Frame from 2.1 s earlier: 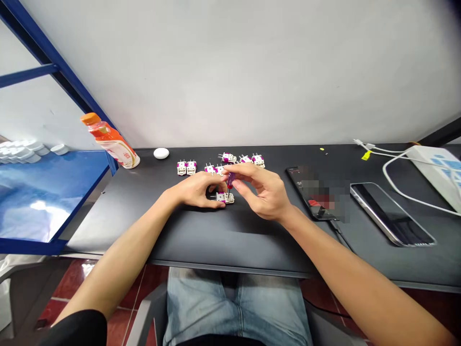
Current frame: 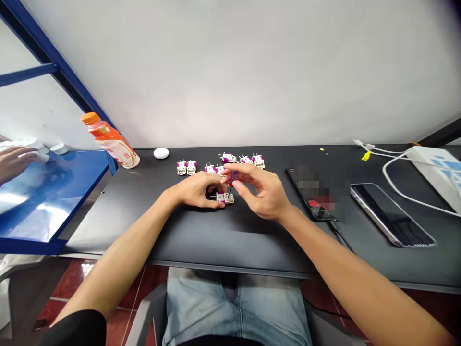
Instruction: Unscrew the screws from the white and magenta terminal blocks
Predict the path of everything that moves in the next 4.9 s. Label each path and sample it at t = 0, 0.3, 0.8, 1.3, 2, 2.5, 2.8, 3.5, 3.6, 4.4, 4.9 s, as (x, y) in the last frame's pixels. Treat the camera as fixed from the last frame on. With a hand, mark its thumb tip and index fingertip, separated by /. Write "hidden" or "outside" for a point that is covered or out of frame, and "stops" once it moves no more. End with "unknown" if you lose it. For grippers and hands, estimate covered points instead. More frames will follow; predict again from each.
small purple screwdriver: (231, 183) (230, 182) (233, 181) (233, 182) (232, 181) (231, 182) (233, 183) (231, 182) (233, 180) (231, 183) (240, 175)
left hand: (223, 206)/(219, 195) (223, 206)/(218, 196) (223, 206)/(219, 195) (224, 206)/(219, 196) (223, 205)/(219, 195) (227, 205)/(223, 196) (226, 205)/(224, 197) (227, 201)/(226, 199) (228, 202)/(226, 199) (226, 202)/(227, 198) (227, 193)/(225, 196)
right hand: (234, 181)/(219, 167) (230, 183)/(220, 168) (234, 183)/(223, 169) (234, 183)/(222, 171) (234, 181)/(221, 168) (230, 186)/(220, 176) (230, 186)/(221, 173) (233, 182)/(224, 167) (235, 180)/(227, 167) (233, 183)/(224, 173) (243, 173)/(239, 160)

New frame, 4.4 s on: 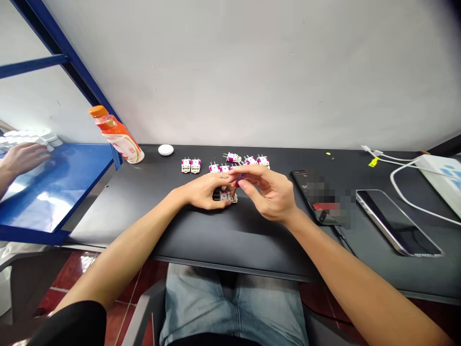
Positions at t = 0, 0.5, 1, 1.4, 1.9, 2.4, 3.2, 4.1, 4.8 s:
small purple screwdriver: (238, 183) (247, 174) (252, 170) (247, 176) (243, 179) (242, 179) (242, 178) (239, 179) (236, 178)
white and magenta terminal block: (229, 197) (229, 198) (228, 198) (207, 192) (202, 191) (203, 180) (204, 167) hidden (204, 166)
white and magenta terminal block: (214, 168) (214, 168) (214, 168) (214, 168) (214, 168) (214, 168) (214, 168) (214, 185) (225, 200)
left hand: (230, 201)/(231, 198) (231, 192)/(229, 195) (231, 188)/(227, 183) (209, 181)/(203, 177) (203, 185)/(211, 176) (206, 183)/(207, 176) (206, 172)/(208, 164) (218, 195)/(223, 175) (230, 206)/(227, 199)
right hand: (240, 182)/(231, 172) (251, 173)/(247, 159) (255, 171)/(252, 156) (250, 172)/(245, 158) (244, 175)/(237, 165) (244, 176)/(236, 166) (242, 176)/(233, 167) (238, 178)/(231, 164) (237, 178)/(236, 165)

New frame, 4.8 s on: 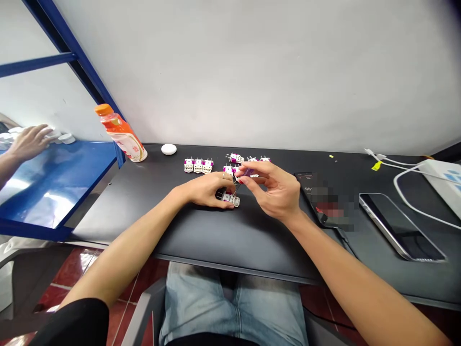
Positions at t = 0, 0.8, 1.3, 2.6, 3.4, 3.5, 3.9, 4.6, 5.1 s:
right hand: (241, 179)/(241, 166) (238, 178)/(235, 168) stops

